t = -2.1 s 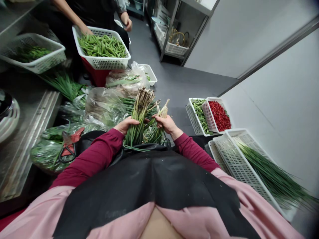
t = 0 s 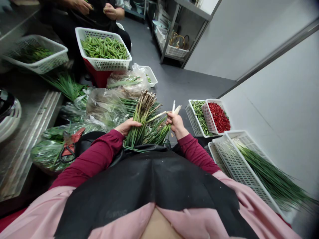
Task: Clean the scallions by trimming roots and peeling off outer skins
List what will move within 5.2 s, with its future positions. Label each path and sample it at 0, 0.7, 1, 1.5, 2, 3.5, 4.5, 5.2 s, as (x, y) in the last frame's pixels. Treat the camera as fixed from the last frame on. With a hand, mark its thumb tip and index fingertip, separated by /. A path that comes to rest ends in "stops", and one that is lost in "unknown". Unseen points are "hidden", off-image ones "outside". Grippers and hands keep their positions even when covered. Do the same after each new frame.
bunch of unpeeled scallions with brown roots: (139, 118) (137, 119) (141, 119) (136, 117) (140, 118) (135, 115) (133, 116) (138, 116)
bunch of peeled white-stemmed scallions: (166, 126) (169, 128) (159, 127) (165, 120) (156, 124) (190, 115) (187, 115) (158, 123)
left hand: (141, 125)/(145, 122) (138, 126)/(142, 123) (141, 127)/(146, 123) (135, 122)/(144, 121) (140, 123)/(148, 120) (135, 119)/(145, 114) (134, 122)/(141, 117) (138, 122)/(145, 118)
right hand: (166, 113)/(169, 113) (163, 120)/(163, 116) (153, 119)/(153, 118) (166, 109)/(164, 108) (148, 115)/(151, 116) (184, 106)/(183, 104) (186, 101)/(186, 102) (152, 109)/(153, 108)

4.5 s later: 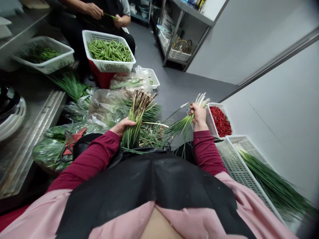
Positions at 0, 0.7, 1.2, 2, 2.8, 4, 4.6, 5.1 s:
bunch of peeled white-stemmed scallions: (188, 119) (159, 125) (178, 117) (166, 123) (172, 120) hidden (156, 127) (177, 117)
left hand: (136, 124)/(143, 119) (139, 124)/(147, 121) (135, 119)/(147, 116) (139, 122)/(149, 119) (134, 121)/(144, 117) (139, 122)/(146, 121) (146, 125)/(147, 121) (145, 128)/(144, 127)
right hand: (188, 105)/(188, 106) (154, 112)/(155, 110) (173, 103)/(170, 101) (163, 111)/(165, 113) (169, 106)/(170, 108) unknown

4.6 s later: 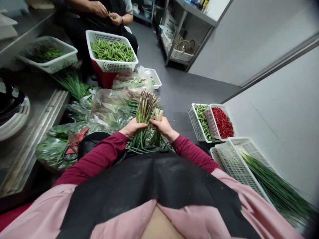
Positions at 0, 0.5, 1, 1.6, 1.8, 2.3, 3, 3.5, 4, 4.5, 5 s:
bunch of peeled white-stemmed scallions: (158, 127) (179, 117) (173, 129) (166, 124) (158, 129) (158, 127) (169, 125) (182, 121) (162, 127) (162, 127) (158, 131)
left hand: (148, 125)/(149, 122) (147, 128)/(146, 128) (143, 123)/(142, 123) (145, 121)/(147, 121) (146, 125)/(150, 120) (149, 125)/(151, 119) (147, 127)/(148, 122) (144, 127)/(144, 124) (147, 127)/(149, 122) (147, 127)/(148, 125) (146, 127)/(149, 122)
right hand: (149, 119)/(153, 121) (181, 100)/(184, 100) (163, 119)/(165, 117) (163, 112)/(162, 112) (146, 120)/(149, 119) (151, 120)/(151, 119) (166, 114)/(166, 113) (176, 111)/(176, 110) (160, 115)/(159, 115) (162, 118)/(160, 118) (148, 125)/(151, 123)

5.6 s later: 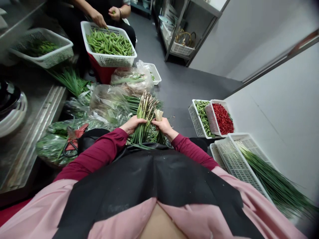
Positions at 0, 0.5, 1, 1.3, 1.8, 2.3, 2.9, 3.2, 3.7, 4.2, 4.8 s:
bunch of peeled white-stemmed scallions: (160, 127) (160, 128) (175, 123) (173, 128) (160, 125) (162, 125) (159, 122) (157, 125) (168, 122) (169, 128) (163, 125)
left hand: (147, 122)/(149, 118) (152, 124)/(152, 121) (146, 124)/(144, 123) (144, 124)/(142, 123) (147, 124)/(147, 121) (145, 120)/(146, 119) (150, 123)/(151, 117) (149, 122)/(150, 116) (148, 123)/(147, 119) stops
right hand: (151, 122)/(152, 122) (154, 121)/(156, 121) (185, 107)/(187, 109) (166, 120)/(167, 118) (156, 115)/(157, 115) (159, 118)/(158, 116) (154, 113)/(155, 111) (151, 117)/(151, 117) (168, 108)/(169, 109) (159, 121)/(161, 121) (158, 117)/(160, 118)

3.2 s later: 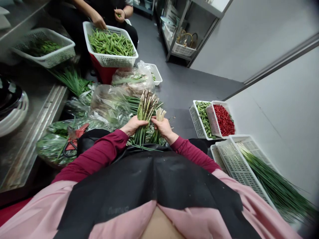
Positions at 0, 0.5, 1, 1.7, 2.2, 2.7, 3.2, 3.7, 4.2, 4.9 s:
bunch of peeled white-stemmed scallions: (158, 125) (169, 123) (170, 129) (164, 126) (187, 119) (169, 124) (166, 124) (160, 126) stops
left hand: (150, 123)/(151, 117) (149, 124)/(148, 120) (148, 123)/(147, 119) (149, 125)/(148, 121) (148, 127)/(146, 124) (150, 126)/(149, 122) (145, 120)/(146, 119) (147, 121)/(147, 119) (150, 124)/(149, 119) (150, 127)/(149, 123)
right hand: (152, 118)/(152, 117) (169, 108)/(170, 109) (160, 121)/(161, 121) (159, 118)/(161, 119) (186, 104)/(187, 104) (161, 113)/(163, 117) (164, 114)/(163, 112) (153, 117)/(156, 118) (154, 120)/(156, 120) (154, 118)/(157, 120)

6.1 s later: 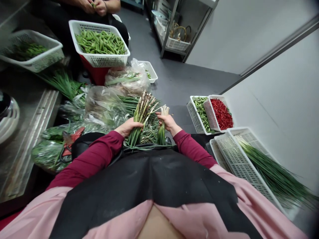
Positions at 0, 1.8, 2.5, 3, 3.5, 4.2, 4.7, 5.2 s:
bunch of unpeeled scallions with brown roots: (139, 119) hidden (183, 116) (154, 114) (142, 117) (140, 117) (141, 116) (144, 118)
bunch of peeled white-stemmed scallions: (162, 124) (311, 163) (281, 162) hidden hidden hidden hidden hidden
right hand: (156, 117)/(156, 115) (284, 140)/(284, 141) (200, 118)/(198, 117) (156, 116)/(158, 118) (157, 104)/(158, 109) (148, 114)/(151, 113) (147, 115)/(150, 116) (148, 120)/(151, 120)

